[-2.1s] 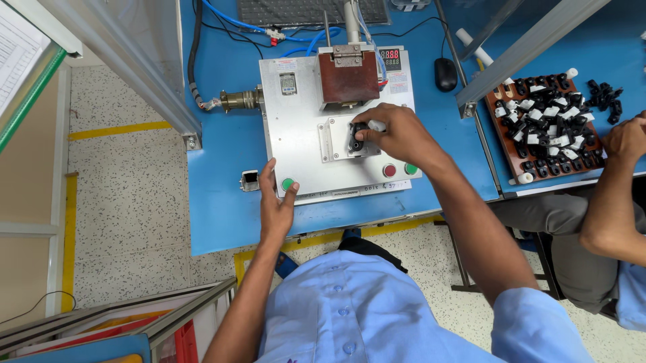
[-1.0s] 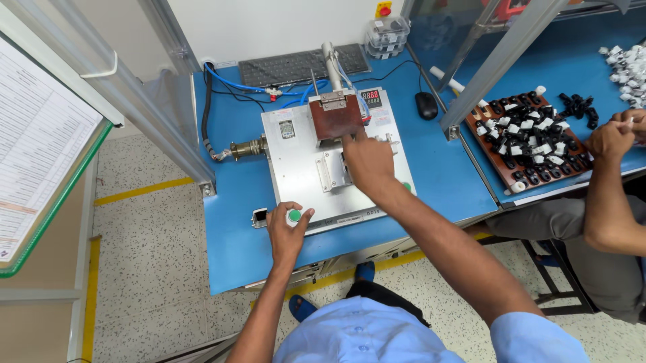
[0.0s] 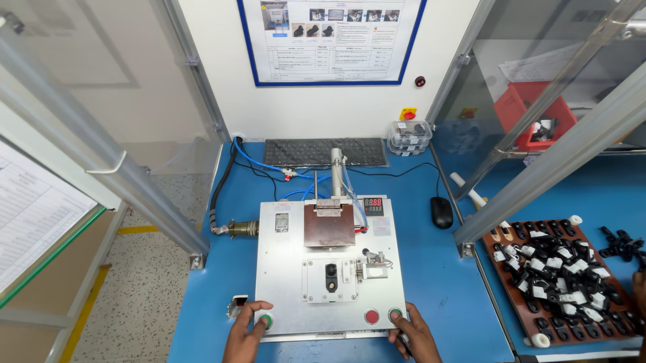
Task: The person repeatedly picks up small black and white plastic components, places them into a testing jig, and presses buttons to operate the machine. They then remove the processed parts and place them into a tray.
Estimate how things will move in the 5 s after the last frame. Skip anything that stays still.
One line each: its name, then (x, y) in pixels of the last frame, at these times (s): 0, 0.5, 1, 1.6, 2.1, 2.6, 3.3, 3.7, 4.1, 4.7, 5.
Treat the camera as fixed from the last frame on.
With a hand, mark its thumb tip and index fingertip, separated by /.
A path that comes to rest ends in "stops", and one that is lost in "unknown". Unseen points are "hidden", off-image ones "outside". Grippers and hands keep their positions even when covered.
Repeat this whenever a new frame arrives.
black and white plastic component: (331, 277) (331, 277) (331, 277) (331, 277) (331, 277) (331, 277) (331, 277) (334, 266) (331, 269) (347, 258) (351, 265)
left hand: (264, 321)/(268, 309) (262, 320)/(261, 300) (331, 270)/(334, 266) (335, 250)/(345, 209) (325, 262)/(327, 259) (268, 312)/(251, 299) (267, 308)/(252, 289) (342, 275)/(333, 256) (341, 275)/(332, 259) (350, 271)/(344, 261) (352, 277)/(346, 264)
right hand: (393, 309)/(392, 308) (391, 314)/(386, 304) (383, 318)/(387, 303) (382, 321)/(388, 306) (383, 318)/(391, 303) (392, 306)/(388, 304) (384, 306)/(386, 306) (372, 306)/(393, 310) (367, 310)/(398, 308) (377, 318)/(398, 310) (380, 319)/(399, 308)

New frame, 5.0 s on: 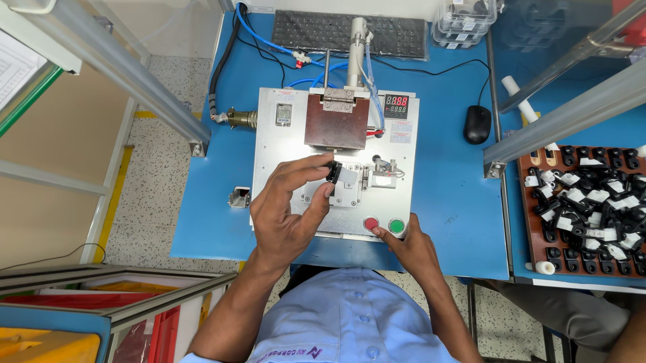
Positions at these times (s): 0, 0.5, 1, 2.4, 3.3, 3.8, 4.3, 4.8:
black and white plastic component: hidden hidden hidden (368, 181) (358, 218) (324, 176) (318, 178) (324, 179)
left hand: (331, 187)/(321, 170) (328, 189)/(317, 175) (327, 191)/(316, 178) (74, 320)/(57, 320) (71, 315)/(61, 324) (268, 209)/(255, 200) (260, 201)/(257, 208) (257, 212)/(256, 208)
right hand: (374, 231)/(398, 222) (374, 230)/(397, 225) (375, 231)/(401, 223) (378, 194)/(390, 173) (356, 224)/(374, 224) (330, 176)/(326, 155) (320, 177)/(324, 159) (326, 177)/(337, 170)

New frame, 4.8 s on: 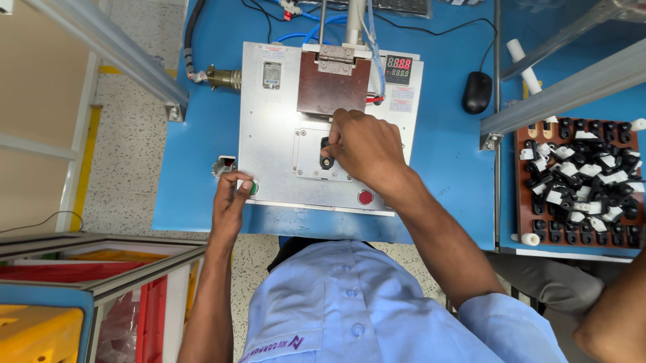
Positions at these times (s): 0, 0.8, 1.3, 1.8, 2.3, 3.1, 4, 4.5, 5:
left hand: (248, 186)/(247, 182) (245, 174)/(248, 181) (245, 187)/(251, 184) (240, 185)/(246, 180) (302, 162)/(287, 136) (315, 142)/(312, 113) (244, 178)/(221, 152) (244, 192)/(227, 164) (242, 182)/(227, 156)
right hand: (327, 151)/(339, 143) (349, 183)/(334, 163) (393, 200)/(385, 189) (386, 194)/(382, 190) (374, 197)/(379, 190) (371, 205)/(379, 193) (378, 200)/(385, 189) (399, 194)/(390, 185) (492, 164)/(498, 157)

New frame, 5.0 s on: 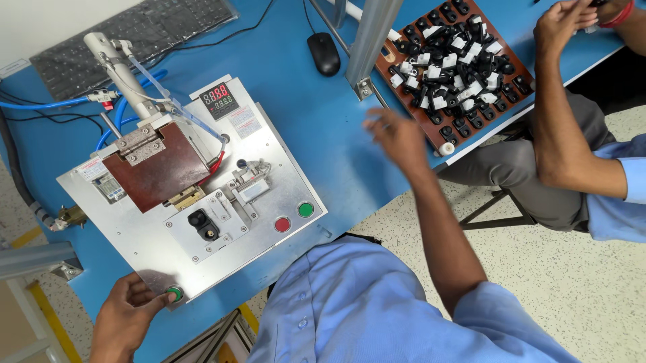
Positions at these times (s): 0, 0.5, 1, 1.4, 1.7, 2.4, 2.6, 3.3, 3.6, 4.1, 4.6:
black and white plastic component: (204, 225) (204, 225) (170, 243) (137, 298) (173, 284) hidden hidden (199, 303) (204, 310) (200, 314) (137, 320)
black and white plastic component: hidden (466, 45) (228, 214) (214, 227) (218, 224) (223, 229) (221, 225) (218, 228) (216, 226) (215, 220) (213, 228)
left hand: (174, 296)/(147, 281) (164, 291)/(131, 279) (151, 276)/(118, 269) (119, 332)/(91, 328) (164, 315)/(142, 309) (270, 290)/(266, 252) (207, 351)/(185, 307) (181, 345)/(158, 349) (188, 342)/(148, 356) (183, 354)/outside (119, 338)/(114, 324)
right hand: (365, 130)/(367, 119) (455, 58)/(464, 38) (222, 223)/(205, 205) (199, 239)/(205, 211) (209, 236)/(221, 214) (211, 237)/(222, 217) (211, 236)/(221, 217) (209, 236)/(219, 219) (207, 236)/(217, 221) (205, 231)/(214, 222) (269, 228)/(262, 206)

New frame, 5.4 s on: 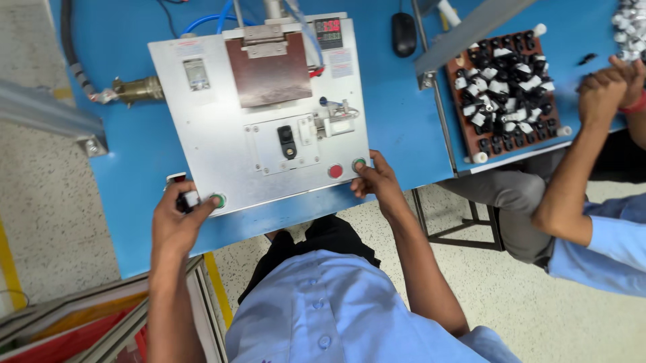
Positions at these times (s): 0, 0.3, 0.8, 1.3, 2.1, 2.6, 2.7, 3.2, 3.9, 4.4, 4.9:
black and white plastic component: (188, 201) (241, 153) hidden hidden (181, 202) (189, 191) (191, 194) (188, 165) (103, 160) (140, 229) (183, 207)
black and white plastic component: (287, 142) (287, 142) (287, 142) (287, 142) (287, 142) (287, 142) (287, 142) (287, 142) (160, 140) (134, 200) hidden
black and white plastic component: hidden hidden (492, 67) (499, 89) (377, 145) (379, 152) (380, 155) (431, 85) (285, 138) (280, 141) (282, 143)
left hand: (219, 200)/(201, 190) (271, 144)/(261, 137) (296, 129)/(283, 119) (272, 125)/(265, 119) (211, 196)/(188, 181) (217, 203)/(199, 181) (218, 204)/(199, 183) (233, 160)/(194, 129) (141, 148)/(122, 129) (129, 205)/(123, 186) (211, 203)/(196, 196)
right hand: (358, 162)/(355, 157) (425, 129)/(423, 122) (487, 70)/(490, 56) (503, 89)/(505, 73) (362, 150)/(361, 136) (357, 166)/(360, 139) (360, 169)/(363, 140) (428, 89)/(429, 70) (286, 136)/(275, 118) (281, 138)/(287, 129) (367, 151)/(368, 136)

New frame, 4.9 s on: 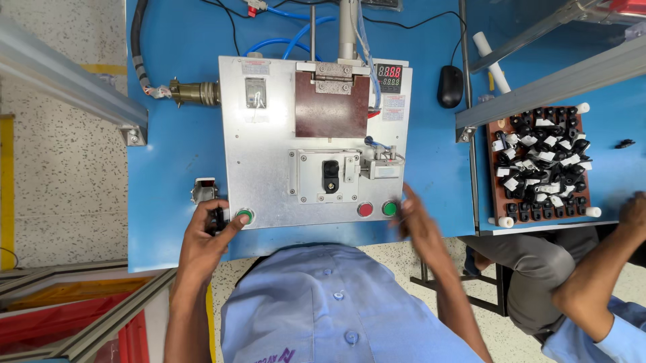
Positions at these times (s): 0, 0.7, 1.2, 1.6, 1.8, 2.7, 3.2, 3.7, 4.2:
black and white plastic component: (216, 219) (209, 222) (256, 235) (257, 254) (250, 264) (216, 253) hidden hidden hidden
black and white plastic component: hidden hidden (278, 211) (294, 211) (289, 218) (201, 229) (225, 224) (211, 223) (205, 226)
left hand: (244, 220)/(229, 208) (232, 215)/(223, 200) (283, 228)/(260, 205) (298, 247)/(284, 237) (297, 254)/(280, 244) (229, 221)/(218, 221) (252, 221)/(246, 212) (246, 223)/(240, 215) (241, 226)/(234, 217)
right hand: (406, 200)/(407, 182) (406, 200)/(402, 189) (346, 174)/(332, 163) (339, 172)/(334, 140) (335, 173)/(336, 141) (332, 174)/(327, 145) (431, 194)/(440, 175) (396, 211)/(386, 199) (520, 161)/(543, 147)

